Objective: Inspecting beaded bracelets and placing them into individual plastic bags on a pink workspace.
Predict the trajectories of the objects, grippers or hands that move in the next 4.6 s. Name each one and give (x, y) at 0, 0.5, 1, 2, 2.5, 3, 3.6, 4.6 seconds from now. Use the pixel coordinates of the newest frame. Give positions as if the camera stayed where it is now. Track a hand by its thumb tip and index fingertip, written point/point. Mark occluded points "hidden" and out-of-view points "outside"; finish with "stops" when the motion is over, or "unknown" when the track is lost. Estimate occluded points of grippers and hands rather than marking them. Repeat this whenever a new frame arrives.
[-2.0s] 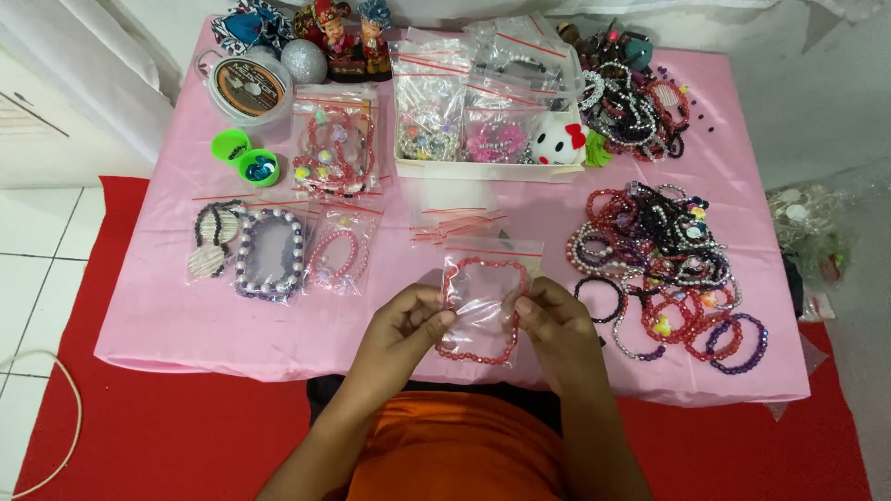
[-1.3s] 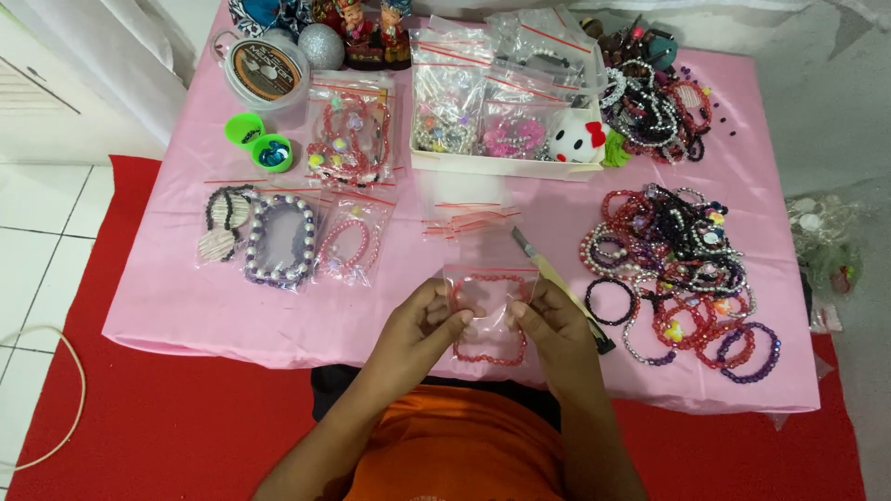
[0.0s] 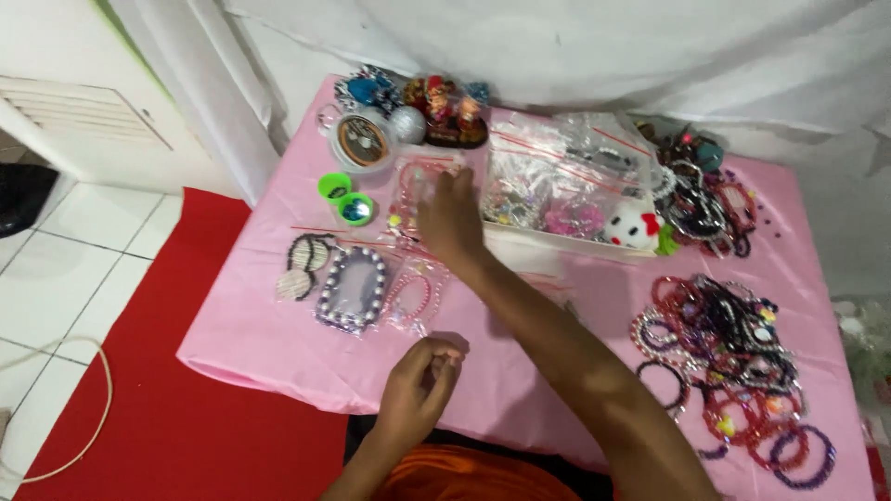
empty clear zip bag: hidden hidden hidden hidden (548, 271) (613, 304) (548, 382) (517, 382)
left hand: (454, 357)/(461, 359) (461, 360)/(466, 356) (465, 362)/(469, 359) (465, 361)/(471, 358) (463, 361)/(470, 355) (466, 364)/(469, 351) (505, 382)/(482, 383) (528, 403)/(527, 403)
right hand: (425, 196)/(435, 181) (482, 244)/(503, 266) (531, 303)/(528, 298) (534, 286)/(545, 304) (539, 269)/(568, 278) (637, 288)/(617, 297) (603, 380)/(604, 372) (563, 398)/(569, 413)

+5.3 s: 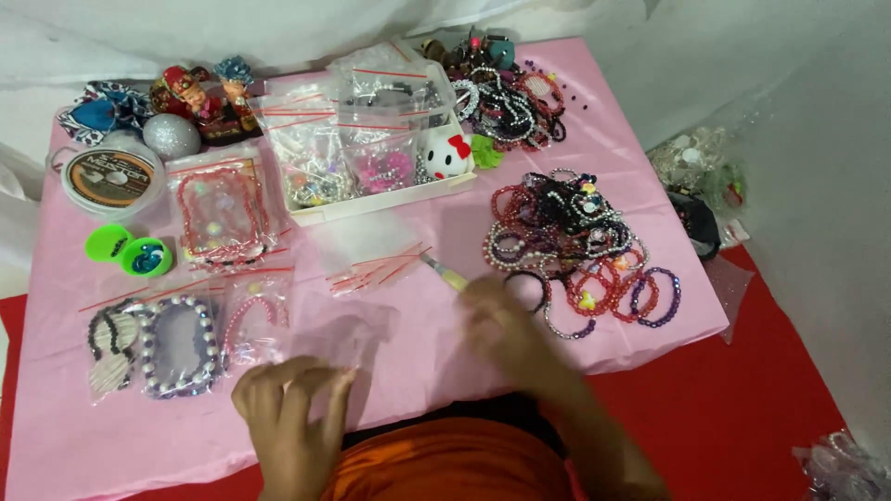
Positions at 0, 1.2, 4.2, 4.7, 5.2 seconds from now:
empty clear zip bag: (348, 355) (328, 331) stops
tangled bunch of bead bracelets: (560, 223) (656, 158) (554, 238) stops
left hand: (356, 376)/(335, 370) (280, 382)/(275, 373) unknown
right hand: (471, 290)/(484, 313) (661, 151)/(673, 117) (622, 249)/(614, 240) (618, 243)/(612, 234) (604, 186)/(612, 199)

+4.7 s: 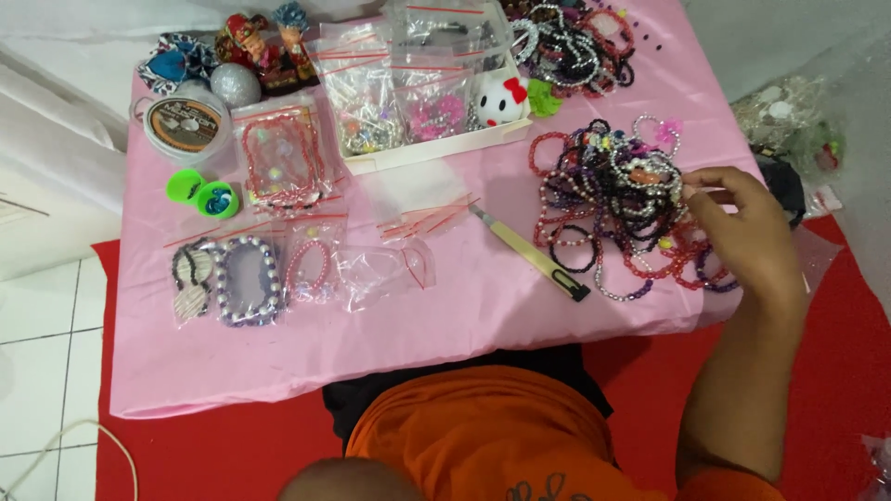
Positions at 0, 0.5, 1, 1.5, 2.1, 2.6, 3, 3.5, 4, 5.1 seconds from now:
silver bead bracelet with pink charm: (654, 134) (652, 131) (728, 90) (703, 124) (575, 152) stops
plain black bead bracelet: hidden hidden hidden hidden hidden (715, 127) (694, 158) (695, 123) (660, 128) (637, 150)
black bracelet with orange bead: (642, 181) (642, 181) (642, 181) (642, 181) (662, 165) (686, 146) (672, 188) (666, 218) (666, 218) (660, 192)
right hand: (691, 187)/(685, 178) (678, 129)/(686, 144) (796, 49)/(791, 52) (744, 83)/(734, 79) (615, 209)/(629, 197) (743, 96)/(742, 106) (709, 101)/(696, 116) (718, 79)/(706, 92) (693, 90)/(685, 100) (670, 189)/(664, 195)

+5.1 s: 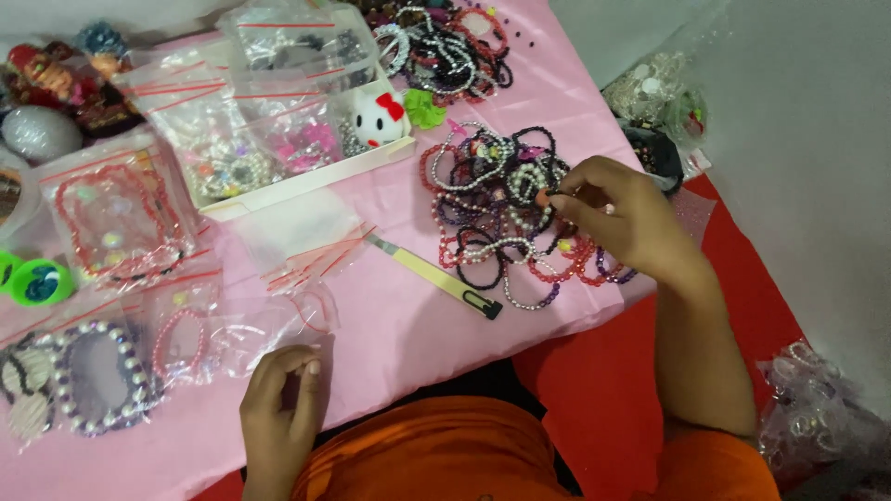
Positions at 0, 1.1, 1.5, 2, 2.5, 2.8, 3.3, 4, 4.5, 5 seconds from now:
cream craft knife: (433, 274) (433, 274) (433, 274) (433, 274) (414, 268) (419, 260) (415, 381) (412, 379) (416, 408) (421, 384)
black bracelet with orange bead: (546, 209) (263, 400) (284, 399) (288, 375) (253, 400) (258, 433) (244, 451) (288, 431) (284, 442) (302, 435)
left hand: (312, 367)/(317, 358) (251, 395)/(285, 396) (272, 391)/(274, 334) (312, 408)/(311, 404) (306, 397)/(288, 400) (320, 409)/(305, 405) (295, 433)/(313, 410) (315, 422)/(314, 418) (314, 428)/(322, 424) (330, 425)/(331, 414)
right hand: (558, 198)/(554, 203) (334, 392)/(323, 384) (351, 361)/(344, 368) (358, 325)/(346, 338) (401, 278)/(402, 262) (396, 266)/(395, 252) (364, 391)/(354, 381) (352, 394)/(358, 403) (376, 412)/(364, 402) (362, 411)/(361, 409)

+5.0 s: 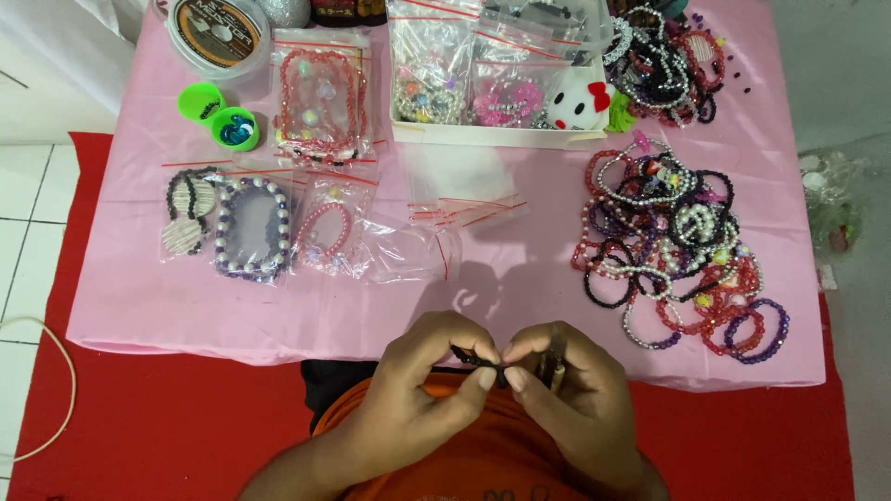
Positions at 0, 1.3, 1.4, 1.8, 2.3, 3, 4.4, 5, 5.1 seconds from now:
cream craft knife: (553, 369) (545, 383) (548, 385) (530, 420) (512, 421) (513, 421) (518, 407) stops
black bracelet with orange bead: (482, 365) (474, 362) (468, 360) (476, 372) (478, 386) (483, 384) (474, 377) stops
left hand: (488, 367)/(494, 358) (480, 368)/(486, 365) (479, 367)/(485, 367) (481, 380)/(485, 378) (483, 389)/(486, 393) (495, 393)/(494, 396) (494, 391)/(493, 391) (497, 386)/(496, 388) (502, 384)/(500, 388)
right hand: (512, 367)/(507, 365) (510, 373)/(510, 355) (523, 388)/(525, 342) (518, 419)/(513, 391) (507, 426)/(510, 398) (511, 427)/(520, 407) (524, 414)/(516, 391) stops

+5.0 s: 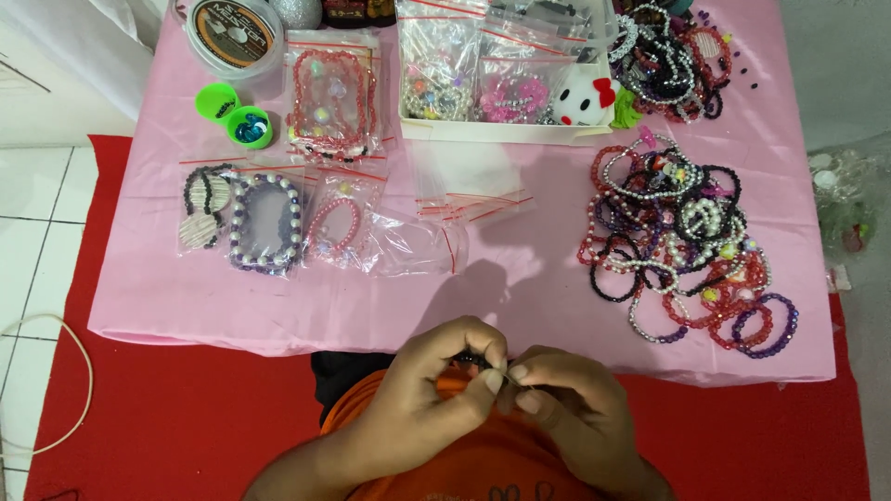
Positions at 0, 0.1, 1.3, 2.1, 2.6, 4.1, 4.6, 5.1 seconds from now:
empty clear zip bag: (418, 248) (418, 248) (418, 248) (418, 248) (418, 248) (426, 250) (475, 312) (493, 324)
cream craft knife: (523, 388) (524, 388) (558, 381) (583, 270) (584, 272) (577, 269) stops
black bracelet with orange bead: (480, 365) (480, 366) (484, 351) (387, 264) (465, 339) (582, 287) (597, 285) (576, 299)
left hand: (499, 372)/(499, 374) (504, 369)/(502, 374) (482, 351)/(486, 326) (396, 284)/(394, 279) (438, 330)/(430, 326) (441, 268)/(419, 221) (497, 315)/(464, 286) (531, 346)/(500, 281)
right hand: (526, 399)/(516, 375) (529, 399)/(517, 376) (525, 371)/(526, 361) (576, 278)/(579, 274) (554, 242)/(550, 239) (593, 315)/(574, 306) (640, 269)/(614, 252) (639, 283)/(608, 258)

